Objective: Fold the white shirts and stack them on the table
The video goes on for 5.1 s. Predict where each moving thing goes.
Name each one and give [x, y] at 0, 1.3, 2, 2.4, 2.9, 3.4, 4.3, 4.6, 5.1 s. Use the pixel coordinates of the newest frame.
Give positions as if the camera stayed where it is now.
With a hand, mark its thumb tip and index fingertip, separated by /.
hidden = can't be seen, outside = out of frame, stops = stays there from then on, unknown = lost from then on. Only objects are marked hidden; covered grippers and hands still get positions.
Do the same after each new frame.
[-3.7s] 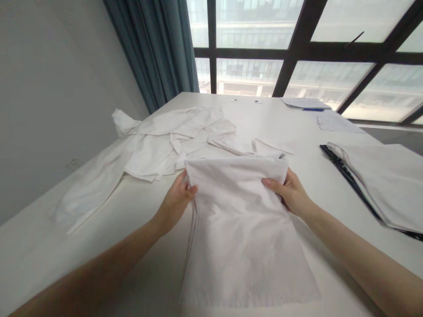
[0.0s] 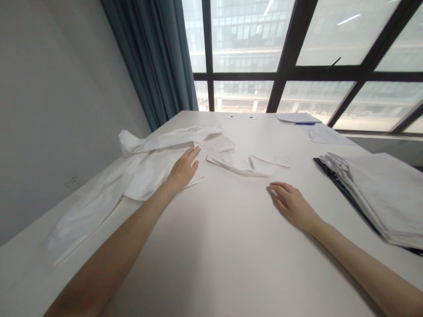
white button-up shirt: [182, 150] [186, 160] [198, 161] [198, 162] [198, 166] [205, 173] [210, 167] [238, 180] [242, 198]
left hand: [197, 161]/[200, 147] [166, 141]/[169, 139] [196, 168]/[192, 164] [188, 177]/[185, 173] [186, 151]/[187, 149] [196, 162]/[199, 157] [185, 147]/[180, 135] [214, 167]/[217, 161] [194, 172]/[194, 164]
right hand: [274, 196]/[266, 189] [275, 197]/[266, 189] [275, 196]/[266, 187] [275, 196]/[267, 187] [274, 196]/[266, 188] [264, 196]/[255, 183] [264, 129]/[257, 123] [347, 120]/[337, 114] [345, 173]/[333, 161]

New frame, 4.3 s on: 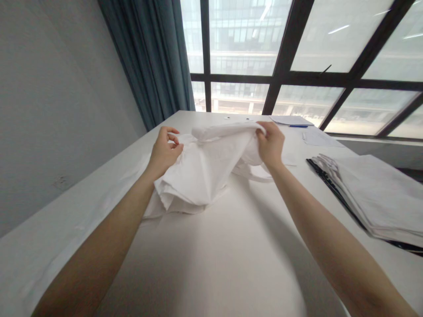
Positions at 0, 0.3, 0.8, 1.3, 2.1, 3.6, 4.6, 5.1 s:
white button-up shirt: [208, 166] [233, 178] [239, 196] [233, 195] [235, 200] [237, 200] [241, 199] [243, 205]
crumpled white shirt: [96, 216] [96, 216] [96, 216] [96, 216] [126, 176] [137, 176] [128, 179] [128, 179]
left hand: [183, 146]/[178, 134] [212, 166]/[214, 160] [191, 171]/[191, 164] [182, 168]/[181, 161] [172, 161]/[174, 158] [151, 156]/[155, 152] [177, 202]/[177, 188] [173, 212]/[179, 206]
right hand: [260, 130]/[253, 124] [336, 123]/[328, 117] [335, 173]/[324, 162] [271, 195]/[265, 181] [284, 199]/[282, 188] [278, 199]/[272, 189] [331, 209]/[332, 200] [348, 221]/[333, 204]

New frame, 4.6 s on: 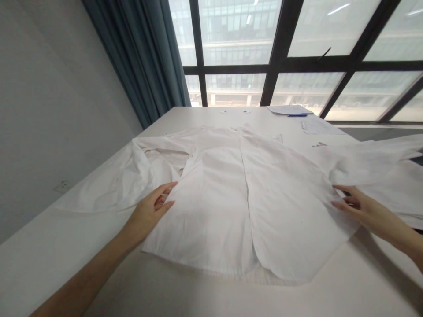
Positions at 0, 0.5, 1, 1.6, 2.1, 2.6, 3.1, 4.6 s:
left hand: [175, 200]/[176, 186] [172, 210]/[178, 204] [177, 207]/[177, 204] [217, 280]/[218, 277] [217, 281]/[219, 290] [209, 269]/[231, 250] [184, 210]/[189, 194] [182, 151]/[181, 148]
right hand: [333, 198]/[333, 189] [350, 209]/[335, 193] [330, 210]/[331, 198] [277, 280]/[280, 285] [289, 282]/[293, 297] [279, 242]/[268, 212] [321, 203]/[310, 189] [302, 154]/[300, 156]

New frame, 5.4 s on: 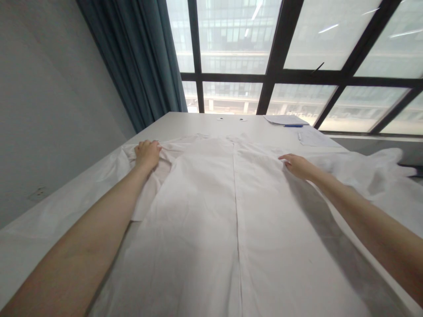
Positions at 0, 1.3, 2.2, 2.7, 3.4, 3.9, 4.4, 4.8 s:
white button-up shirt: [236, 216] [227, 217] [228, 218] [228, 217] [229, 221] [229, 213] [228, 205] [228, 204]
left hand: [161, 147]/[158, 146] [197, 170]/[199, 163] [198, 173]/[199, 164] unknown
right hand: [283, 163]/[278, 161] [294, 175]/[295, 171] [275, 172]/[272, 168] [270, 172]/[269, 160] [267, 173]/[265, 165] [267, 169]/[264, 167] [232, 161]/[226, 158] [231, 162]/[226, 158]

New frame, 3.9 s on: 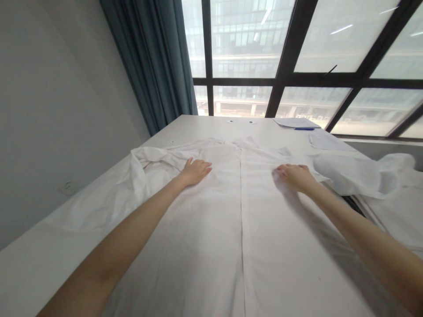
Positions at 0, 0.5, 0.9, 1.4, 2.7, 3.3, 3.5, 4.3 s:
white button-up shirt: [241, 217] [239, 208] [239, 207] stops
left hand: [210, 168]/[211, 165] [206, 150]/[204, 150] [221, 160]/[214, 162] [209, 144]/[210, 142] [223, 155]/[221, 155] [212, 145]/[215, 139] [222, 156]/[224, 151] [206, 149]/[207, 145]
right hand: [280, 173]/[277, 171] [243, 164]/[238, 161] [243, 166]/[238, 162] [243, 166]/[237, 162] [258, 140]/[258, 139] [259, 143]/[259, 142] [254, 146]/[256, 140] [279, 152]/[279, 151]

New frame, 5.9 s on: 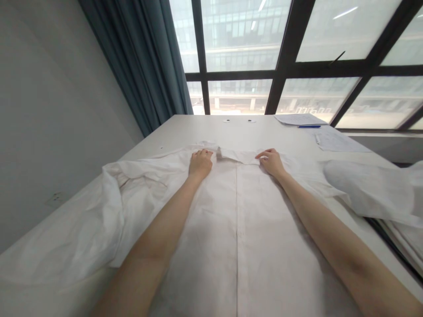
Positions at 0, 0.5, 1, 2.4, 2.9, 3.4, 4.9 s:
white button-up shirt: [237, 223] [236, 225] [236, 225] [237, 225] [238, 229] [239, 235] [239, 261]
left hand: [212, 160]/[215, 153] [221, 153]/[223, 152] [230, 164]/[234, 156] [212, 158]/[211, 153] [212, 165]/[207, 156] [217, 176]/[216, 166] [211, 284]/[215, 241]
right hand: [262, 158]/[256, 157] [258, 159]/[253, 153] [248, 161]/[241, 156] [253, 160]/[256, 153] [262, 161]/[266, 154] [273, 170]/[273, 159] [300, 268]/[290, 234]

